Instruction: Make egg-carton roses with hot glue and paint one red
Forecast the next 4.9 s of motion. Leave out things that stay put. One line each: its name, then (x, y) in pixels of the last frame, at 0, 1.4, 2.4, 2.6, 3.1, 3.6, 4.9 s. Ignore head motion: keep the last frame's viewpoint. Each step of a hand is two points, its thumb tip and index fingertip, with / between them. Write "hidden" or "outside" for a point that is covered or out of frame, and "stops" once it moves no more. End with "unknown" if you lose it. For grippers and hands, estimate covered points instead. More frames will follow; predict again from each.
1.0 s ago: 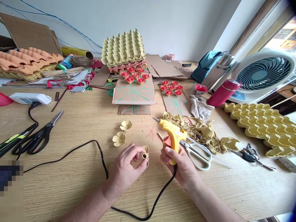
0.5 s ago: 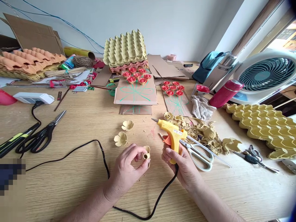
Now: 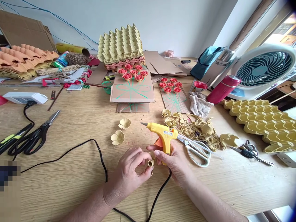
yellow hot glue gun: (164, 134) (160, 136) (159, 137) (159, 136) (159, 136) (170, 132) (179, 151)
yellow egg-carton rose bud: (150, 163) (147, 157) (148, 158) (147, 159) (150, 159) (142, 152) (142, 151)
left hand: (146, 162)/(150, 165) (145, 157)/(148, 156) (146, 159)/(148, 157) (146, 158)/(149, 159) (142, 158)/(151, 152) (140, 153)/(143, 151) (139, 151)/(141, 153)
right hand: (153, 150)/(156, 145) (150, 155)/(154, 150) (150, 157)/(153, 150) (150, 158)/(153, 151) (152, 155)/(154, 150) (160, 149)/(160, 144) (170, 164)/(167, 162)

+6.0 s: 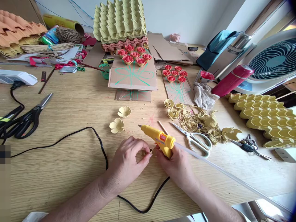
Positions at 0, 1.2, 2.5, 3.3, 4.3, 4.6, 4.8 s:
yellow hot glue gun: (161, 139) (179, 150) (184, 160) (176, 168) stops
yellow egg-carton rose bud: (149, 152) (146, 143) (152, 146) (151, 147) (149, 148) stops
left hand: (145, 150)/(147, 155) (141, 146)/(147, 148) (147, 148)/(154, 149) (148, 148)/(151, 149) (148, 149)/(149, 151) stops
right hand: (157, 149)/(157, 149) (176, 160)/(168, 156) (185, 174)/(174, 162) (179, 182)/(166, 167) (177, 188)/(166, 164) (177, 187)/(166, 164) (178, 185)/(165, 165)

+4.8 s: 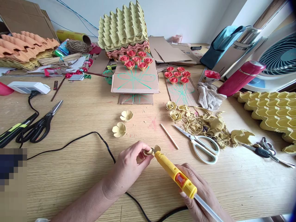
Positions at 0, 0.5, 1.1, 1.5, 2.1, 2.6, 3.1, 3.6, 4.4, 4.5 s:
yellow hot glue gun: (177, 176) (177, 175) (178, 175) (186, 170) (191, 131) (167, 129) (170, 130) (165, 134) stops
yellow egg-carton rose bud: (150, 152) (150, 152) (150, 151) (148, 149) (141, 144) (142, 148) (144, 151) (146, 155) (154, 160) (154, 160)
left hand: (149, 154)/(150, 154) (149, 154)/(150, 154) (148, 154)/(149, 155) (147, 152)/(148, 149) (139, 145)/(143, 146) (139, 152)/(141, 151) (139, 156)/(142, 153) (141, 159)/(145, 157) (149, 165)/(154, 164) (147, 163)/(154, 164)
right hand: (181, 193)/(168, 171) (181, 193)/(169, 169) (182, 193)/(170, 165) (189, 187)/(175, 177) (186, 143)/(173, 144) (166, 138)/(167, 136) (171, 138)/(172, 137) (169, 140)/(169, 138) (158, 165)/(157, 167) (157, 165)/(158, 167)

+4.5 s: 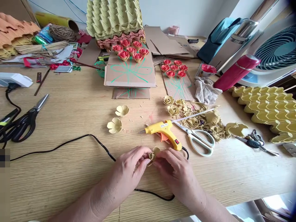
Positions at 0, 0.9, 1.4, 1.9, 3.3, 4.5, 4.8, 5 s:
yellow egg-carton rose bud: (152, 155) (153, 159) (153, 159) (153, 161) (155, 172) (148, 157) stops
left hand: (144, 158)/(152, 159) (145, 160)/(153, 162) (147, 161)/(154, 161) (147, 163)/(152, 161) (148, 171)/(154, 172) (142, 159)/(148, 156) stops
right hand: (155, 160)/(156, 162) (156, 160)/(156, 165) (156, 160)/(157, 166) (156, 161)/(157, 167) (173, 155)/(165, 149) (220, 115)/(214, 112) (225, 116)/(216, 109) (229, 115)/(221, 107)

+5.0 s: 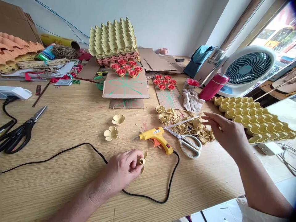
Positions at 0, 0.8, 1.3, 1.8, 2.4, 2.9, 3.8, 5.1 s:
left hand: (137, 163)/(141, 162) (137, 163)/(141, 161) (137, 162)/(141, 160) (142, 162)/(145, 162) (142, 163)/(147, 163) (142, 163)/(147, 164) (147, 170)/(150, 149) (146, 171)/(150, 153)
right hand: (209, 120)/(203, 114) (206, 123)/(198, 116) (151, 159)/(145, 151) (147, 162)/(146, 163) (147, 164)/(146, 164) (148, 164)/(146, 164) (151, 163)/(145, 166) (161, 151)/(163, 155)

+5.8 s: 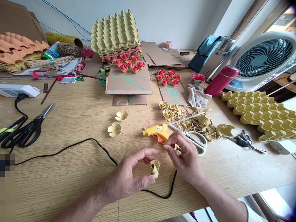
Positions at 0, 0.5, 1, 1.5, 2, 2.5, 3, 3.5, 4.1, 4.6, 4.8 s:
yellow hot glue gun: (159, 131) (159, 131) (159, 131) (159, 131) (159, 131) (159, 131) (159, 131) (159, 132) (169, 122) (173, 122) (169, 128)
yellow egg-carton rose bud: (154, 168) (149, 160) (148, 159) (147, 157) (145, 157) (146, 157) (142, 153) (138, 148) (131, 140) stops
yellow egg-carton scrap piece: (203, 120) (203, 120) (204, 119) (219, 118) (212, 126) stops
left hand: (155, 178)/(159, 152) (150, 166)/(153, 153) (149, 165)/(153, 153) (146, 162)/(152, 150) (147, 159)/(149, 151) (150, 161)/(148, 152) (141, 152)/(144, 148) (134, 149)/(139, 144) (129, 145)/(133, 136) (132, 146)/(134, 135) (132, 145)/(135, 135)
right hand: (165, 144)/(166, 150) (214, 119)/(217, 125) (207, 122)/(203, 115) (219, 122)/(217, 115) (159, 155)/(151, 147) (150, 161)/(147, 159) (165, 140)/(163, 135) (164, 140)/(164, 137) (174, 137)/(166, 134) (177, 141)/(167, 138) (174, 145)/(164, 144)

